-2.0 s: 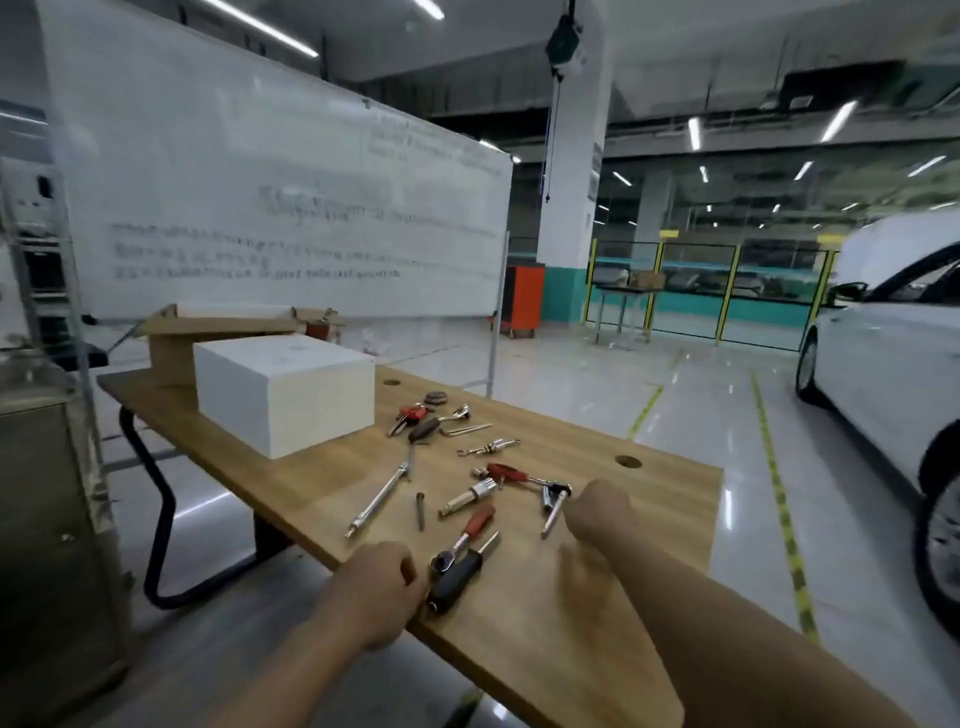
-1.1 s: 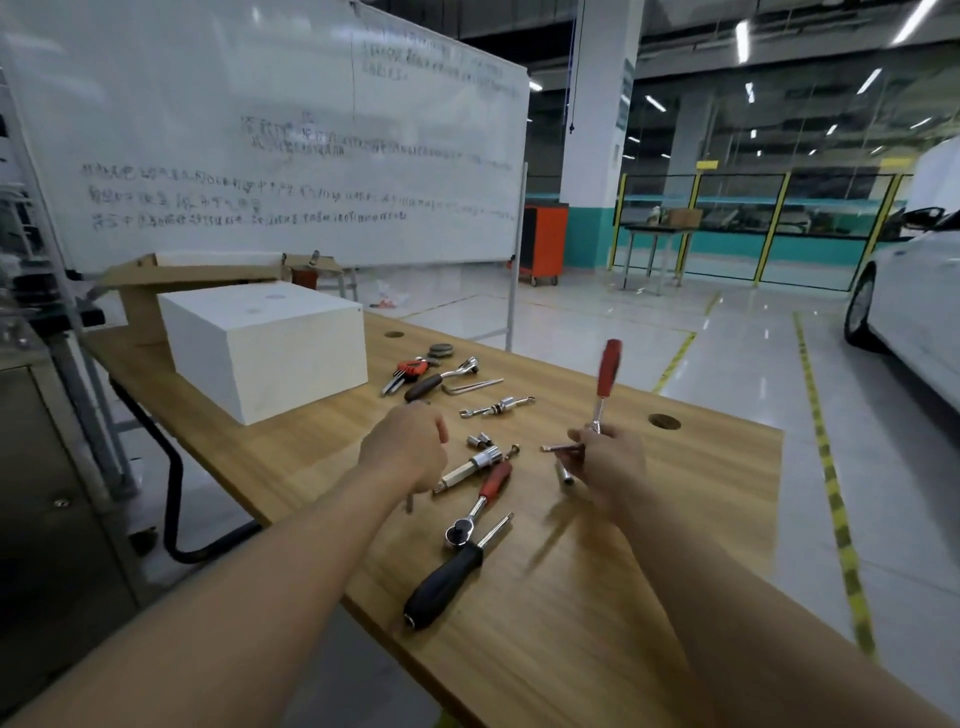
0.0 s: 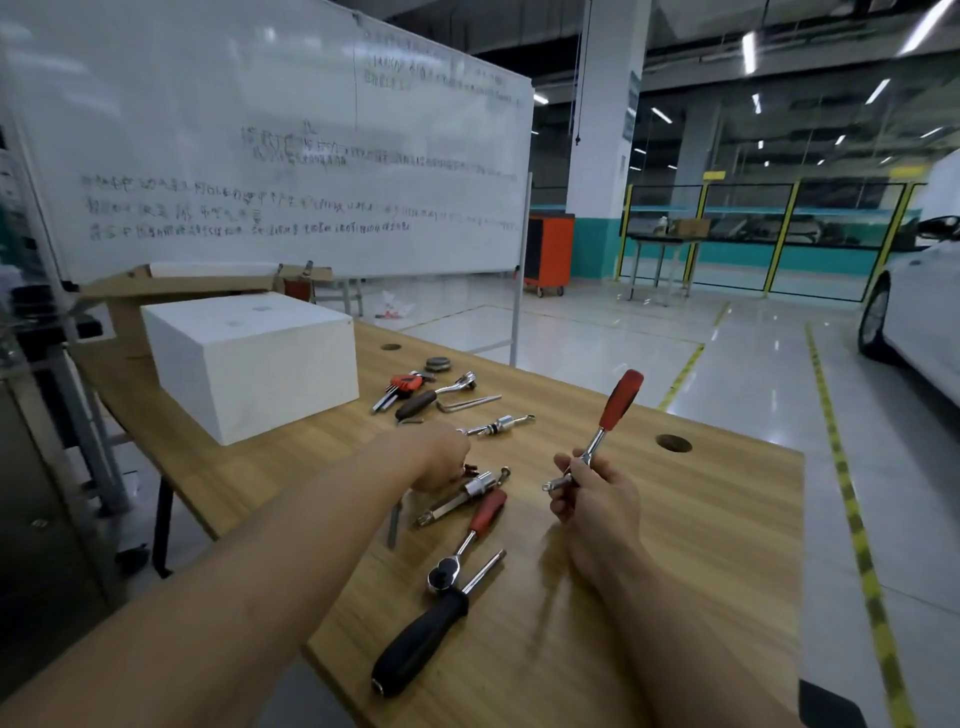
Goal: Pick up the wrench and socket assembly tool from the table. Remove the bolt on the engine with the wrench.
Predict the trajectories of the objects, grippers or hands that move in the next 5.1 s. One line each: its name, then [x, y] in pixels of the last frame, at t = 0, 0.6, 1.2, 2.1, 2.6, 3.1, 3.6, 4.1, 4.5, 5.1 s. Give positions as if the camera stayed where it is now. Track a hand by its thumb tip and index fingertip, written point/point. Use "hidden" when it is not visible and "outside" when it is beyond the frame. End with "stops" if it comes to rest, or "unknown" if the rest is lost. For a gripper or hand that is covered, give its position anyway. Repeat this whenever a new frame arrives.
red-handled ratchet wrench with extension bar: [603, 429] [592, 435] outside hidden hidden hidden hidden hidden hidden hidden
small metal bit socket: [468, 470] [369, 413] hidden hidden hidden hidden hidden hidden hidden hidden
left hand: [459, 469]/[454, 461] [385, 428]/[404, 427] unknown
right hand: [564, 462]/[566, 452] [544, 459]/[550, 456] outside unknown

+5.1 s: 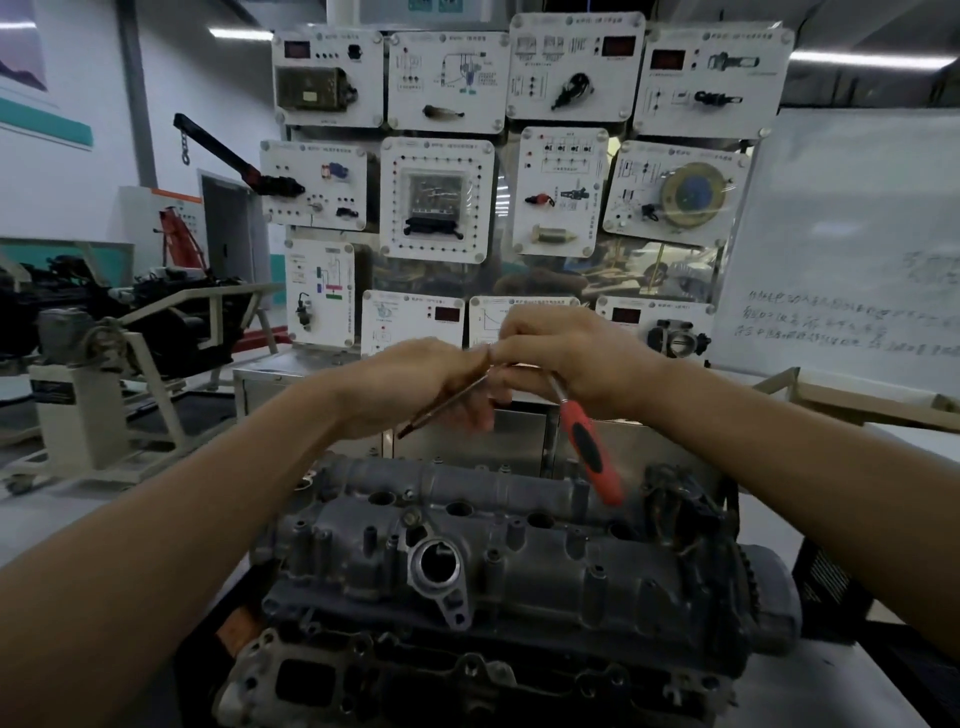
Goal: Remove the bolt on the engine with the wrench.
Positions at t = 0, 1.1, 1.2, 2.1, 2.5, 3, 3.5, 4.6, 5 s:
red-handled ratchet wrench with extension bar: [567, 405] [424, 343] [421, 354] [420, 355] [441, 350] [429, 347] [432, 346] [483, 361] [467, 365]
small metal bit socket: [411, 426] [363, 432] [362, 436] [371, 437] [374, 440] [372, 442] [373, 441] [436, 442] [436, 443]
left hand: [486, 337]/[495, 403] [375, 319]/[376, 347] [374, 322]/[379, 350] [378, 333]/[394, 353] [388, 336]/[393, 356] [376, 328]/[380, 358] [380, 336]/[386, 363] [437, 334]/[448, 364] [437, 337]/[450, 365]
right hand: [496, 367]/[494, 347] [442, 343]/[441, 357] [433, 356]/[440, 374] [434, 353]/[435, 380] [461, 352]/[459, 350] [446, 343]/[467, 366] [461, 343]/[458, 356] [489, 365]/[514, 394] [465, 372]/[490, 391]

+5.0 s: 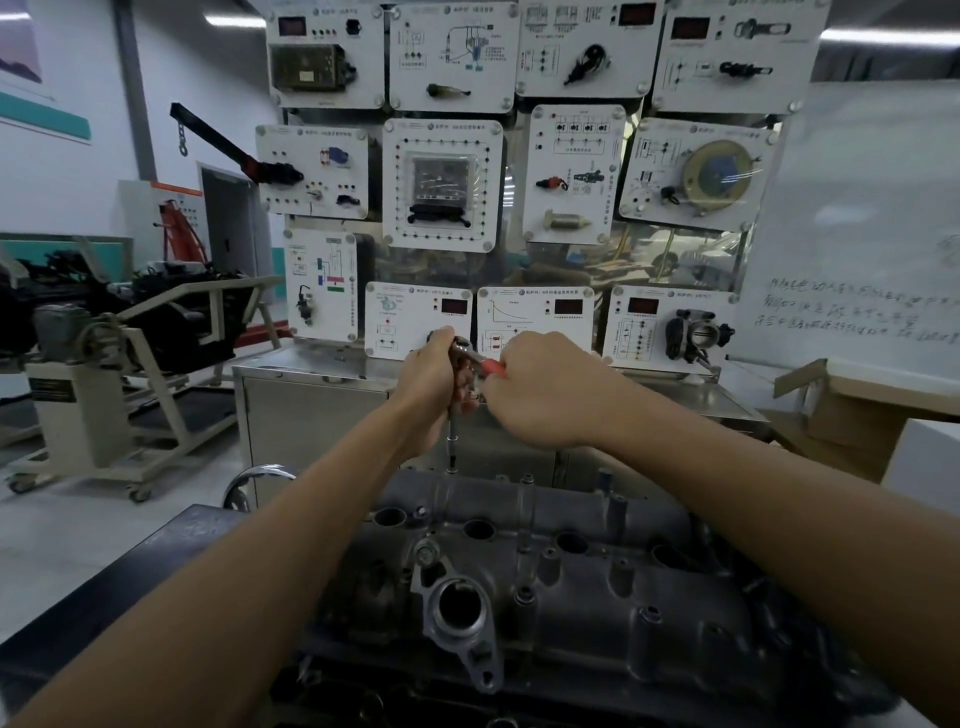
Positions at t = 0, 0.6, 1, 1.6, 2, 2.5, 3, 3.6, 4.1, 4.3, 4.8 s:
red-handled ratchet wrench with extension bar: [486, 363] [516, 348] [467, 339] [512, 347] [574, 320] [588, 363] [584, 370] [591, 354] [588, 354] [585, 387] [587, 350]
small metal bit socket: [451, 453] [454, 455] [451, 454] [453, 453] [523, 437] [539, 459] [532, 461] stops
left hand: [449, 332]/[465, 364] [462, 338]/[469, 365] [451, 331]/[461, 366] [482, 341]/[488, 378] [522, 315]/[529, 345] [538, 341]/[546, 370] [537, 344]/[544, 375] [556, 342]/[558, 384] [521, 335]/[550, 376] [521, 338]/[552, 373] [542, 341]/[559, 379]
right hand: [485, 373]/[515, 395] [528, 306]/[546, 357] [473, 329]/[499, 349] [546, 353]/[527, 359] [574, 315]/[589, 335] [583, 364]/[616, 397] [578, 371]/[614, 402] [628, 366]/[589, 348] [585, 372]/[600, 361] [559, 369]/[615, 411] [592, 357]/[598, 373]

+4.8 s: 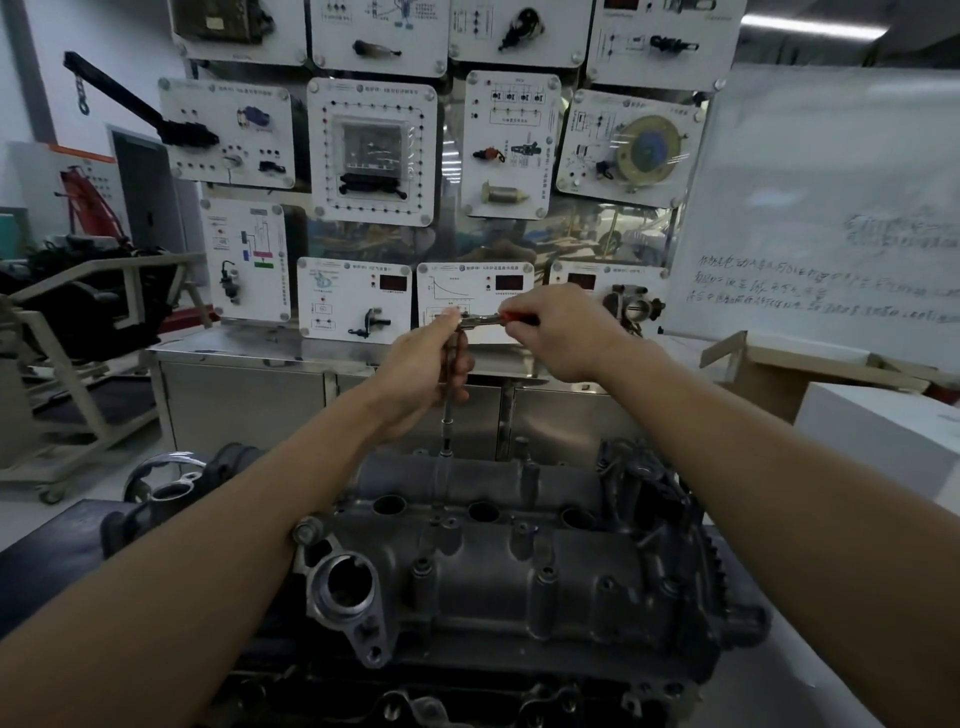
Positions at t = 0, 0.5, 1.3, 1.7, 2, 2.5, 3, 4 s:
red-handled ratchet wrench with extension bar: [501, 318] [588, 300] [582, 336] [557, 337] [574, 328] [584, 337] [557, 325] [676, 341]
small metal bit socket: [447, 435] [507, 415] [533, 437] [530, 435] [526, 432] [528, 431] [527, 435] [610, 444]
left hand: [455, 309]/[473, 348] [522, 280]/[539, 310] [535, 316]/[552, 340] [528, 322]/[557, 335] [541, 316]/[547, 340] [542, 357]/[546, 367] [550, 362]/[555, 364] [629, 358]/[620, 367]
right hand: [508, 326]/[513, 341] [583, 302]/[606, 327] [585, 332]/[611, 359] [577, 346]/[600, 363] [605, 334]/[574, 316] [573, 344]/[609, 365] [591, 336]/[555, 310] [678, 348]/[676, 361]

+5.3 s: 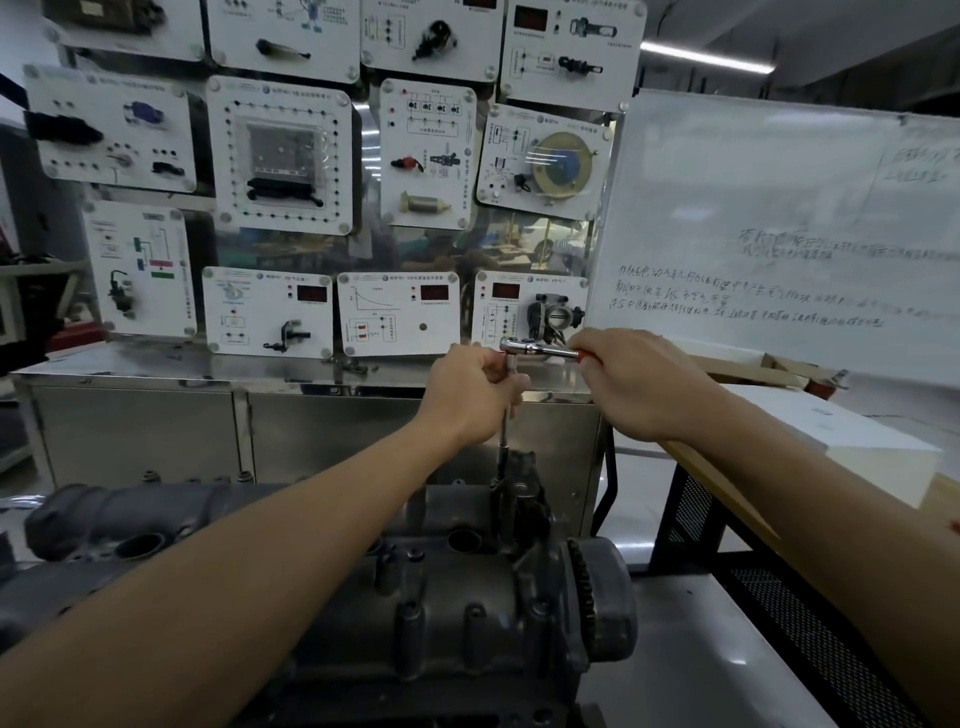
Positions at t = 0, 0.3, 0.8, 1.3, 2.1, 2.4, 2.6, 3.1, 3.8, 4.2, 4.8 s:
red-handled ratchet wrench with extension bar: [561, 353] [549, 350] [535, 361] [552, 332] [642, 416] [631, 426] [627, 428] [652, 421] [629, 403] [622, 398] [509, 413]
small metal bit socket: [501, 462] [502, 459] [503, 463] [497, 444] [562, 571] [552, 573] [561, 577] [559, 576] [550, 564] [551, 562] [404, 574]
left hand: [524, 375]/[521, 384] [527, 377]/[523, 384] [527, 376]/[507, 397] [522, 375]/[523, 375] [589, 468]/[549, 471] [585, 469]/[546, 477] [593, 464]/[556, 476] [582, 457]/[577, 459] [573, 444]/[585, 467] [592, 461]/[583, 460] [441, 456]/[414, 472]
right hand: [582, 350]/[573, 362] [569, 338]/[545, 354] [533, 373]/[572, 410] [571, 333]/[560, 341] [669, 418]/[622, 422] [668, 435]/[655, 459] [655, 466]/[654, 501] [616, 436]/[671, 477] [638, 406]/[640, 414] [622, 403]/[611, 403] [491, 440]/[485, 415]

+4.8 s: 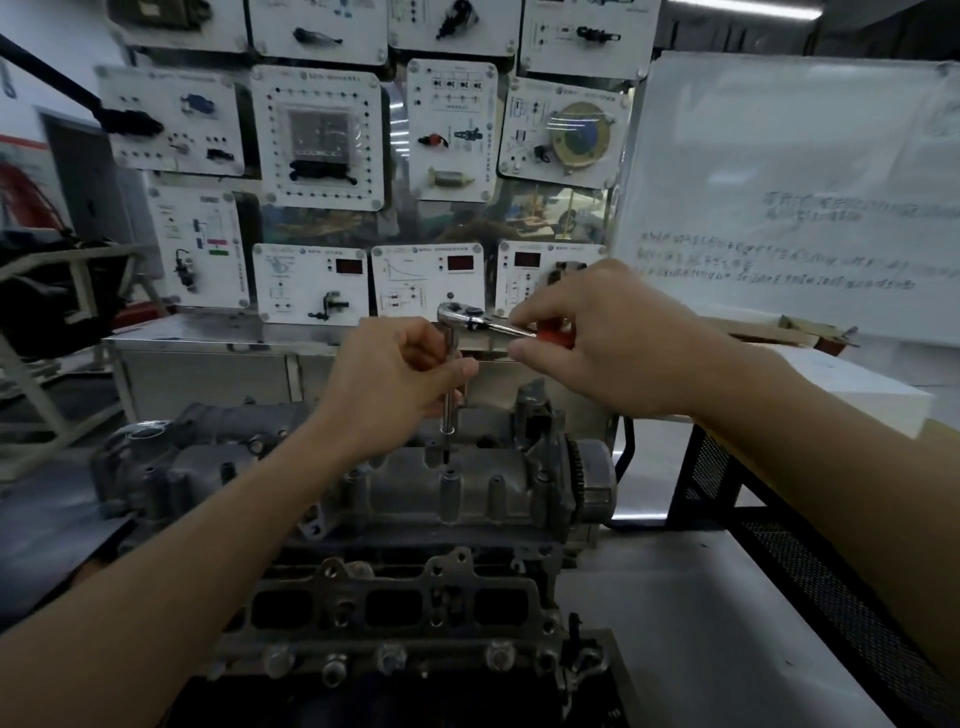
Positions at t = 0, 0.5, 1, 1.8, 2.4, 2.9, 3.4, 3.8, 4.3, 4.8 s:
red-handled ratchet wrench with extension bar: [518, 329] [509, 327] [509, 334] [505, 318] [482, 314] [496, 310] [486, 320] stops
left hand: [470, 362]/[452, 372] [469, 362]/[449, 372] [484, 361]/[452, 373] [462, 357]/[476, 370] [471, 354]/[483, 356] [461, 359]/[461, 360] [480, 351]/[470, 357] [485, 347]/[468, 350] [481, 344]/[468, 345] [485, 381]/[472, 382]
right hand: [504, 341]/[501, 330] [493, 325]/[519, 354] [494, 341]/[534, 339] [492, 327]/[509, 322] [484, 320]/[471, 310] [509, 316]/[496, 309] [489, 324]/[529, 361] [488, 315]/[523, 359] [493, 315]/[519, 353] [494, 313]/[502, 337]

